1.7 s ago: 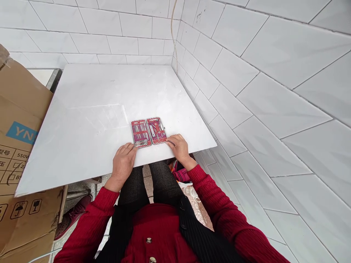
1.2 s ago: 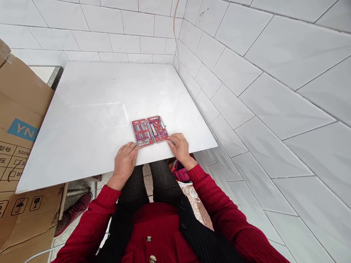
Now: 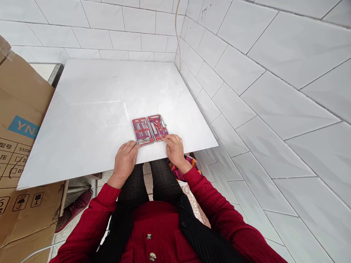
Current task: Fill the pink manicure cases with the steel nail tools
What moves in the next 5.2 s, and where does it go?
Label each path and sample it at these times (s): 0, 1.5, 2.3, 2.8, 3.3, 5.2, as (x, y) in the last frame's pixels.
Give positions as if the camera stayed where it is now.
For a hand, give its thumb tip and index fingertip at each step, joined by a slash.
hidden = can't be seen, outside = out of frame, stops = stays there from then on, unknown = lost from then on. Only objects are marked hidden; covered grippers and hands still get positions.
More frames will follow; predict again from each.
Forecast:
large steel nail clipper: (144, 142) (143, 141) (148, 140) (113, 137) (108, 139) (108, 139)
right hand: (169, 145)/(160, 140) (147, 143)/(147, 140) (156, 140)/(155, 139) (118, 138)/(120, 136) (133, 123)/(137, 123) (134, 124)/(134, 126)

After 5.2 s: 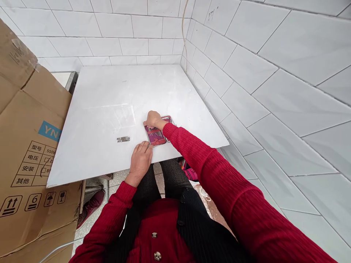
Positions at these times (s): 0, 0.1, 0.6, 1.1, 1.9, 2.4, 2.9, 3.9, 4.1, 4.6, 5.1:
right hand: (145, 125)/(146, 127) (146, 124)/(146, 126) (141, 116)/(141, 119) (125, 132)/(123, 130) (150, 126)/(148, 124) (151, 131)/(148, 128) (149, 131)/(147, 129) (147, 130)/(146, 126) (149, 130)/(147, 127) (140, 126)/(142, 122) unknown

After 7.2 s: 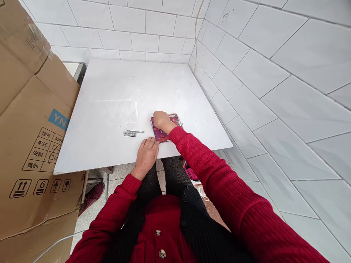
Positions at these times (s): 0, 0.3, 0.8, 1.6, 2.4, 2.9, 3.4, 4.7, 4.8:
slim steel nail tool: hidden hidden (156, 126) (132, 128) (137, 129) stops
thin steel nail pick: hidden hidden hidden hidden hidden (161, 122) (159, 120) (140, 127) (140, 127)

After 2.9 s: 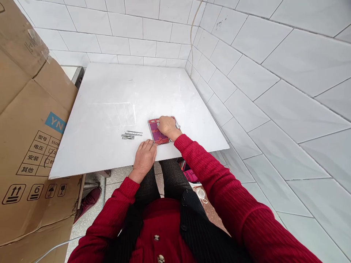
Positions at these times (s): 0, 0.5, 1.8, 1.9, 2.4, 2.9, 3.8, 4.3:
thin steel nail pick: (159, 125) (156, 123) (138, 130) stops
thin steel nail pick: hidden hidden hidden hidden hidden (157, 125) (137, 127) (138, 129)
right hand: (160, 125)/(160, 124) (158, 127)/(157, 122) (138, 128)/(138, 129) (144, 123)/(144, 125) (160, 125)/(159, 124) (157, 125)/(158, 127) (138, 127)/(139, 129) (162, 123)/(161, 127)

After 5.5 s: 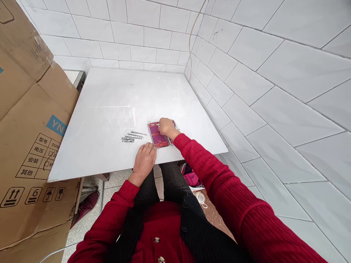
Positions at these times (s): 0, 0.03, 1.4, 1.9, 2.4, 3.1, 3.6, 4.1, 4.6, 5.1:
slim steel nail tool: (159, 127) (159, 127) (151, 123) (132, 131) stops
small steel tweezers: hidden hidden hidden hidden (171, 120) (171, 120) (173, 119) (179, 116) stops
steel cuticle nipper: hidden hidden hidden hidden (169, 128) (169, 128) (169, 128) (169, 128) (171, 125) (175, 117)

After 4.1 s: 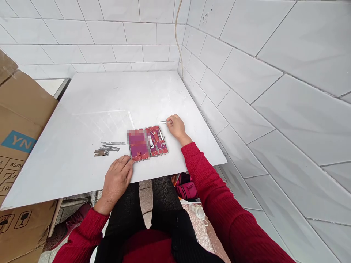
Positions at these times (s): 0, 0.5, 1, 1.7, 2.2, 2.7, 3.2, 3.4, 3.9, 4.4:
steel cuticle nipper: (155, 136) (156, 133) (160, 124) (164, 129) stops
small steel nail clipper: (151, 142) (151, 142) (151, 142) (151, 142) (151, 142) (175, 138) stops
small steel scissors: (159, 145) (159, 145) (159, 145) (159, 145) (159, 145) (159, 145) (160, 145) (160, 144) (160, 142) (163, 156)
right hand: (167, 122)/(166, 122) (156, 126)/(162, 129) (166, 117)/(166, 122) (163, 122)/(166, 127) (152, 150)/(157, 152) (177, 142)/(179, 146) (163, 150)/(164, 152) (163, 150)/(163, 153) (165, 150)/(164, 151) (172, 156)/(171, 158)

